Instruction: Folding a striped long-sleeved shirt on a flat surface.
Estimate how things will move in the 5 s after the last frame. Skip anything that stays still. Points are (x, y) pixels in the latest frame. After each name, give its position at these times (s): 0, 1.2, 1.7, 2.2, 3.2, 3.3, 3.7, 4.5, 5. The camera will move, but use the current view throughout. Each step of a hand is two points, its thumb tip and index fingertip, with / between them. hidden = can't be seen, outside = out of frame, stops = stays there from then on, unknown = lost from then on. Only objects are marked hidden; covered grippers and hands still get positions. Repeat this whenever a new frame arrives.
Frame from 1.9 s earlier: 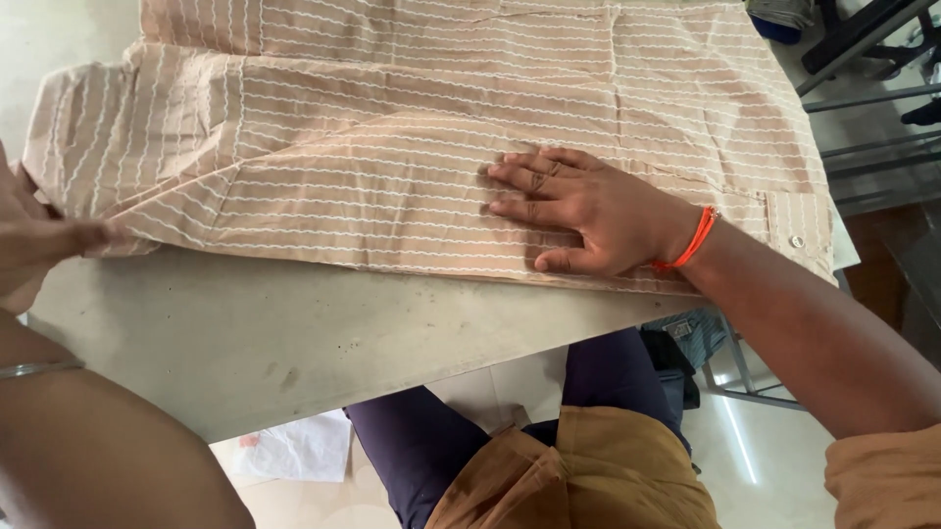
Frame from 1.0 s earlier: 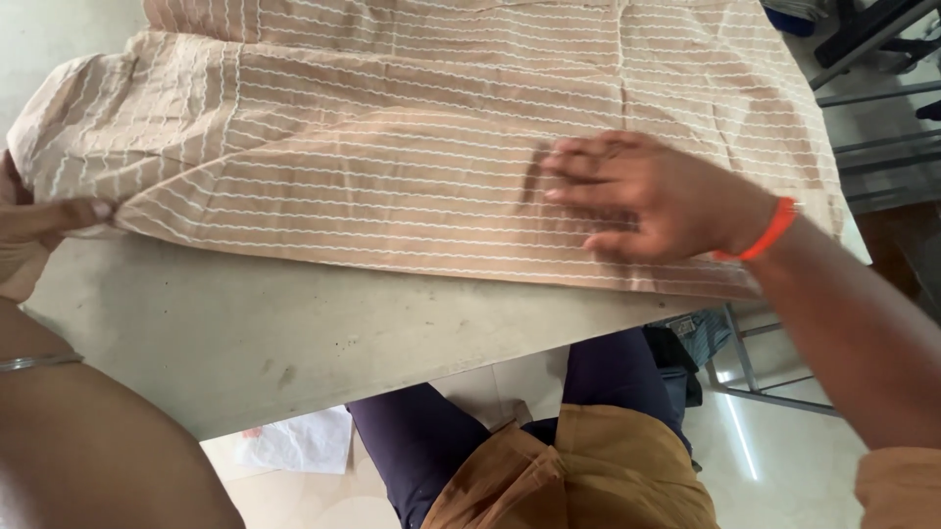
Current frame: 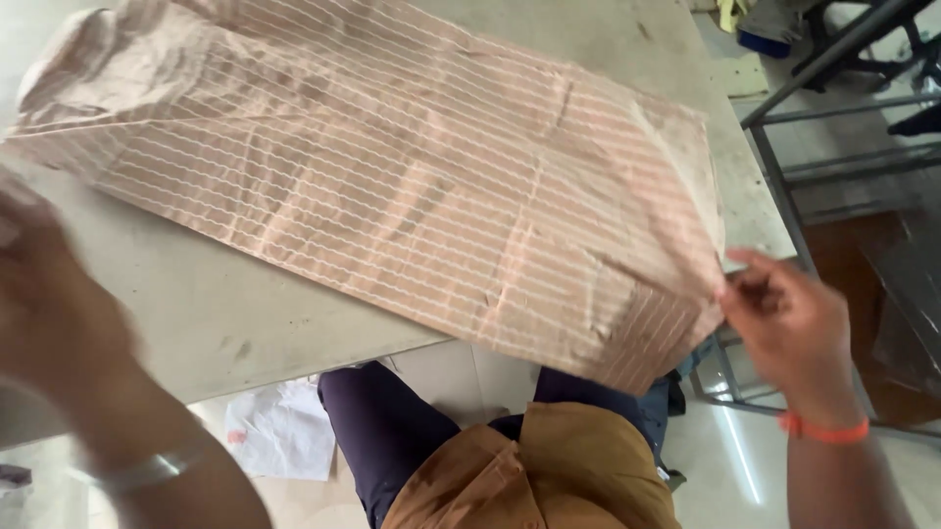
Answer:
beige striped long-sleeved shirt: (404, 184) (358, 264) (385, 264) (410, 263) (561, 247) (558, 248) (550, 249) (475, 200) (462, 216)
right hand: (722, 292)/(729, 256) (629, 307)/(621, 272) (536, 253)/(535, 221) (511, 129)/(501, 81) (590, 210)/(596, 127) (580, 208)/(584, 135) (585, 198)/(589, 137) (559, 86)/(571, 39) (569, 84)/(601, 22)

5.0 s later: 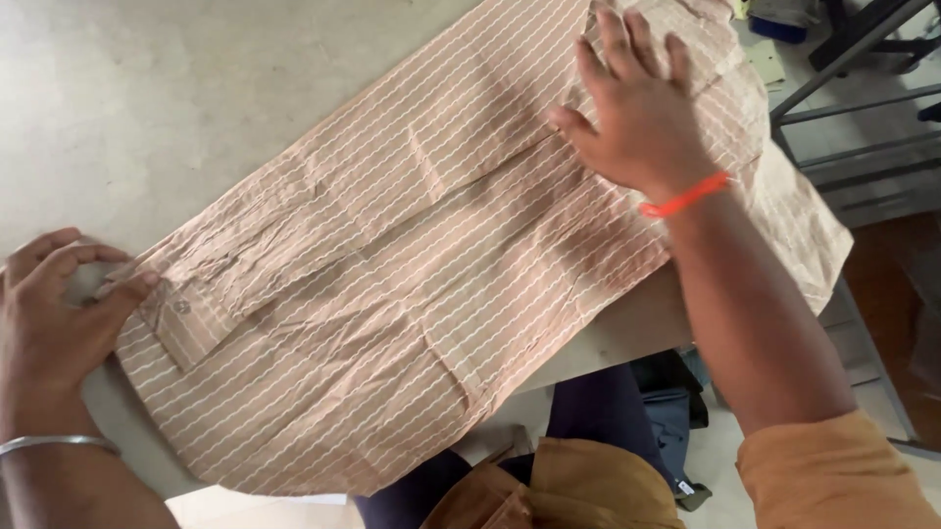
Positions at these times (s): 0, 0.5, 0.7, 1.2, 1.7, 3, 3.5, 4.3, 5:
beige striped long-sleeved shirt: (456, 250) (457, 263) (463, 261) (441, 262) (417, 278) (398, 274) (399, 276) (408, 267) (407, 266)
left hand: (150, 287)/(116, 271) (158, 277)/(116, 257) (159, 351)/(97, 311) (289, 462)/(317, 436) (205, 484)/(217, 455) (231, 498)/(197, 469) (240, 495)/(207, 467) (234, 495)/(209, 459) (193, 524)/(191, 495)
right hand: (556, 111)/(586, 37) (713, 301)/(742, 211) (733, 331)/(762, 264) (769, 372)/(769, 298) (714, 431)/(733, 349) (644, 416)/(646, 386) (655, 479)/(668, 447) (690, 430)/(687, 400) (708, 397)/(728, 311)

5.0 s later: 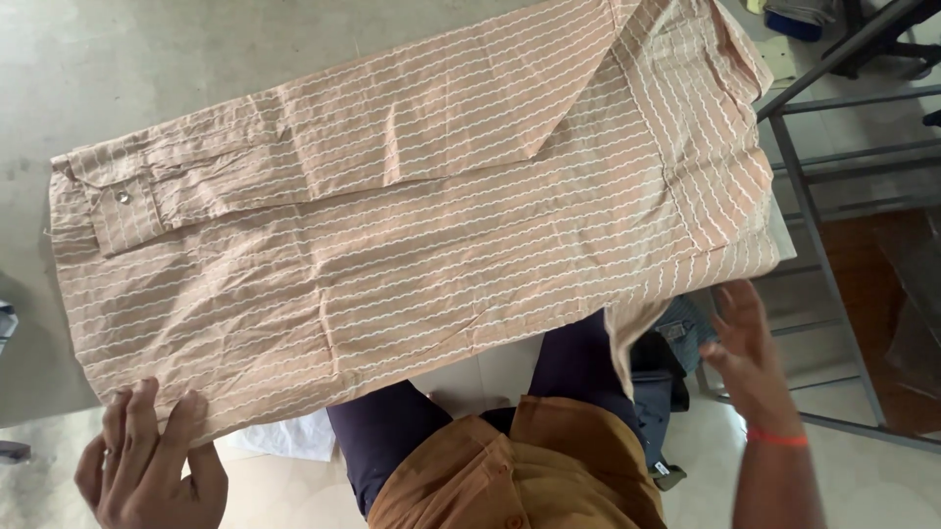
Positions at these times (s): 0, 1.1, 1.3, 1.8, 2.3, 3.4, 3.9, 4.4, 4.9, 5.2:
beige striped long-sleeved shirt: (412, 213) (410, 221) (414, 233) (428, 221) (421, 230) (420, 193) (406, 196) (436, 170) (434, 174) (426, 168)
left hand: (193, 430)/(193, 403) (132, 436)/(127, 421) (124, 449)/(114, 437) (261, 460)/(213, 437) (255, 402)/(243, 395) (126, 281)/(135, 292) (152, 268)/(115, 259) (261, 265)/(221, 223) (270, 248)/(218, 205) (252, 243)/(186, 192)
right hand: (690, 353)/(718, 276) (796, 300)/(793, 279) (778, 320)/(807, 312) (760, 310)/(770, 275) (779, 285)/(775, 267) (738, 81)/(724, 71) (722, 78)/outside (562, 183)/(572, 113) stops

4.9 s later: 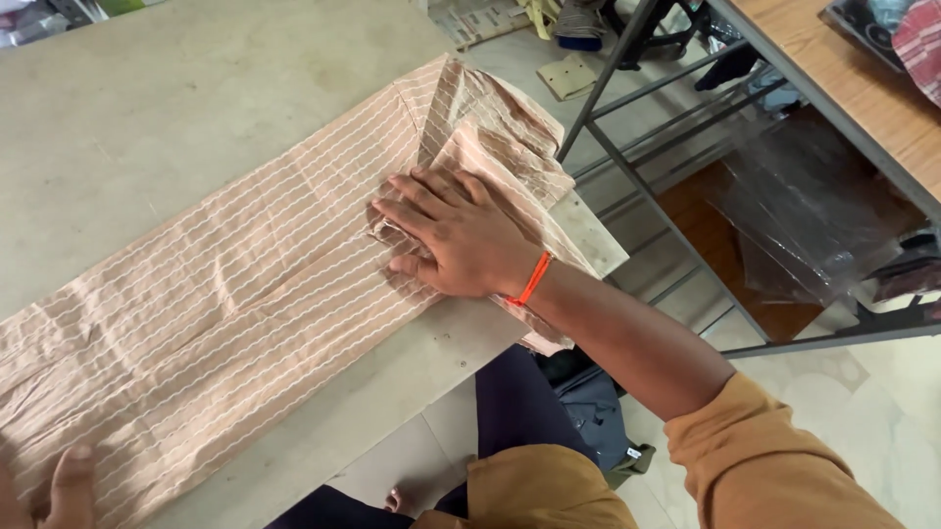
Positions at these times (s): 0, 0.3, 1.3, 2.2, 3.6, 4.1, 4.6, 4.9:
beige striped long-sleeved shirt: (265, 294) (252, 293) (255, 305) (250, 295) (242, 301) (259, 279) (251, 298) (243, 304)
left hand: (104, 439)/(16, 420) (75, 447)/outside (25, 480)/outside (103, 310)/(5, 277) (109, 319)/(16, 292) (254, 417)/(191, 364) outside/(399, 512) outside/(331, 528)
right hand: (395, 265)/(380, 198) (395, 262)/(379, 197) (406, 252)/(383, 195) (310, 218)/(294, 158) (592, 339)/(585, 319) (554, 429)/(535, 409) (496, 453)/(470, 435) (544, 392)/(532, 390)

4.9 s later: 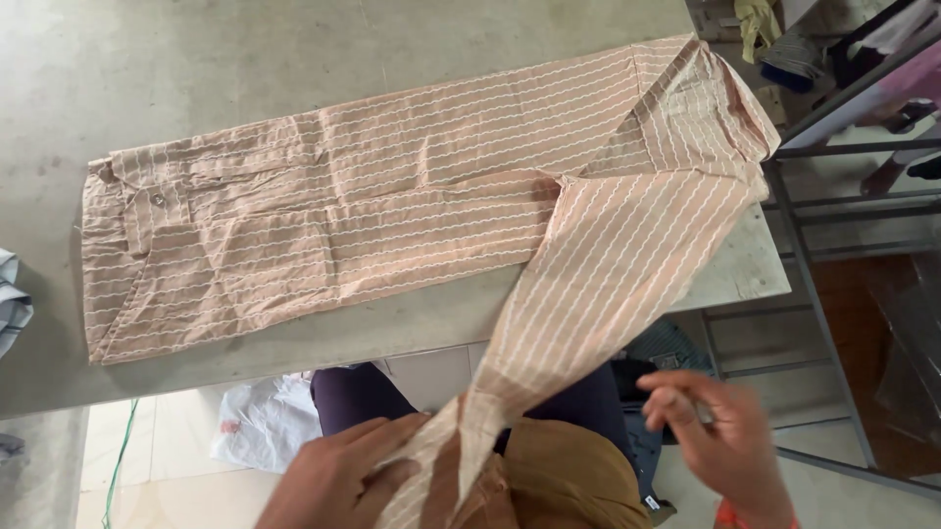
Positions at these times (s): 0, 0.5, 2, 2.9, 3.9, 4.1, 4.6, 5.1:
beige striped long-sleeved shirt: (434, 198) (449, 206) (444, 201) (466, 192) (448, 255) (437, 259) (445, 253) (478, 260)
left hand: (414, 464)/(424, 414) (290, 408)/(307, 347) (235, 219)/(212, 174) (219, 221)/(177, 175) (248, 402)/(177, 361) (246, 406)/(169, 366) (253, 401)/(174, 360) (282, 476)/(165, 469)
right hand: (655, 394)/(637, 390) (604, 209)/(602, 173) (589, 177)/(594, 140) (581, 188)/(602, 131) (576, 195)/(572, 134) (575, 191)/(570, 131) (575, 192)/(572, 133) (555, 174)/(576, 101)

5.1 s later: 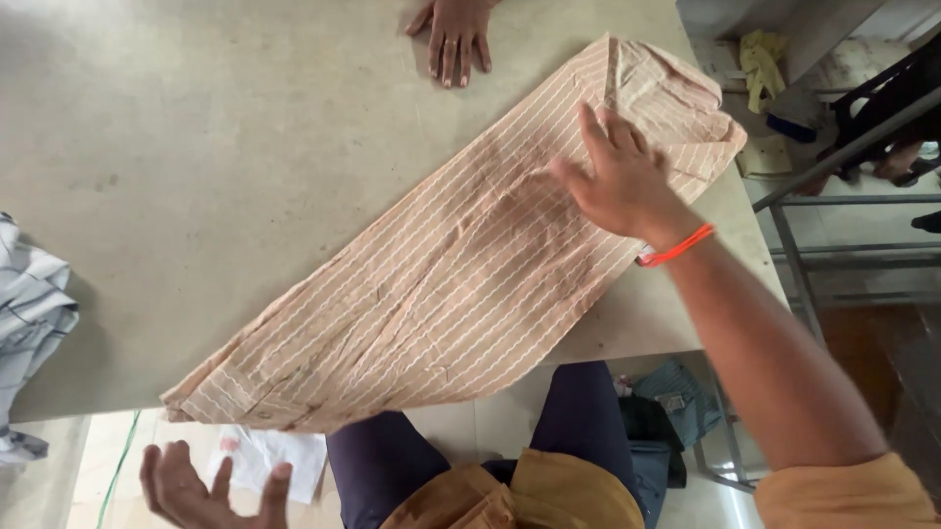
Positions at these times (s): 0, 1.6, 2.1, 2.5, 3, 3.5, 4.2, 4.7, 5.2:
beige striped long-sleeved shirt: (478, 262) hidden (539, 249) (540, 253) (545, 254) (553, 276) (558, 299) (578, 315) (548, 212)
right hand: (551, 183)/(572, 117) (653, 429)/(704, 372) (603, 435)/(618, 378) (615, 458)/(649, 387) (647, 477)/(649, 429) (646, 495)/(637, 470) outside/(680, 528) (744, 460)/(713, 440) (627, 255)/(620, 231)

